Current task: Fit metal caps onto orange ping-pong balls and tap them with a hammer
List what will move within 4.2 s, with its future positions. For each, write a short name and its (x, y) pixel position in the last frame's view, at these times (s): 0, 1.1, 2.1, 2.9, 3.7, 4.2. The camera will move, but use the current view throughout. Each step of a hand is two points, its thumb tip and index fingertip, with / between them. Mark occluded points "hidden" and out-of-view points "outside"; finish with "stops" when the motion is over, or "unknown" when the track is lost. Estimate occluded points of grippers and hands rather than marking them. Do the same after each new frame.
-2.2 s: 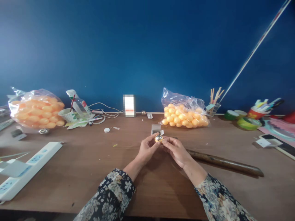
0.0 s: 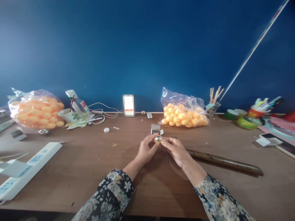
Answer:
orange ping-pong ball with metal cap: (158, 139) (158, 139) (159, 139) (157, 138) (156, 138) (153, 137)
right hand: (162, 142)/(161, 143) (162, 141)/(163, 144) (162, 142)/(163, 143) (160, 141)/(162, 141) (161, 140)/(161, 137) (193, 157)/(183, 149)

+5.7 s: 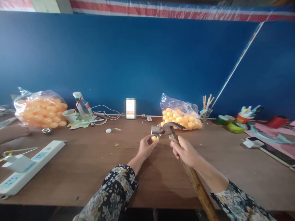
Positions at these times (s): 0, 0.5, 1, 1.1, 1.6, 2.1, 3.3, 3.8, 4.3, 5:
orange ping-pong ball with metal cap: (154, 138) (154, 139) (155, 138) (154, 139) (153, 137) (150, 136) (151, 137) (152, 136) (147, 136) (149, 136)
claw hammer with wooden handle: (188, 167) (187, 169) (187, 167) (186, 169) (189, 165) (202, 157) (197, 149) stops
left hand: (158, 141)/(156, 136) (157, 142)/(156, 136) (157, 141)/(156, 137) (158, 142)/(157, 137) (156, 139)/(154, 135) (154, 137)/(150, 133) (155, 139)/(152, 134) (156, 138)/(152, 134) (152, 137)/(147, 133) (152, 138)/(148, 134)
right hand: (170, 143)/(174, 146) (168, 147)/(172, 150) (170, 144)/(172, 147) (168, 146)/(171, 149) (173, 140)/(174, 145) (180, 153)/(175, 148) unknown

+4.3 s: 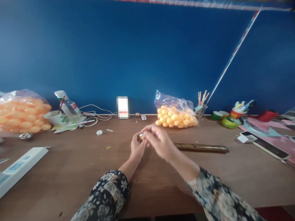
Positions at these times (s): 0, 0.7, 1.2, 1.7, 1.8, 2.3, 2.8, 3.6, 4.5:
right hand: (146, 136)/(141, 136) (152, 133)/(151, 135) (152, 133)/(150, 135) (149, 135)/(149, 136) (149, 135)/(148, 136) (149, 137)/(147, 136) (149, 136)/(147, 137) (148, 138)/(146, 137) (148, 135)/(146, 136)

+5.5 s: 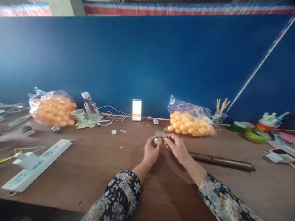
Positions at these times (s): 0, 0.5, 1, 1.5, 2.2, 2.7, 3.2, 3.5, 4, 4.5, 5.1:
left hand: (162, 143)/(157, 138) (163, 145)/(159, 138) (164, 146)/(159, 139) (166, 147)/(161, 140) (165, 147)/(161, 140) (166, 147)/(162, 141) (165, 146)/(161, 141) (165, 147)/(161, 141) stops
right hand: (165, 138)/(163, 138) (170, 142)/(167, 142) (168, 143)/(168, 144) stops

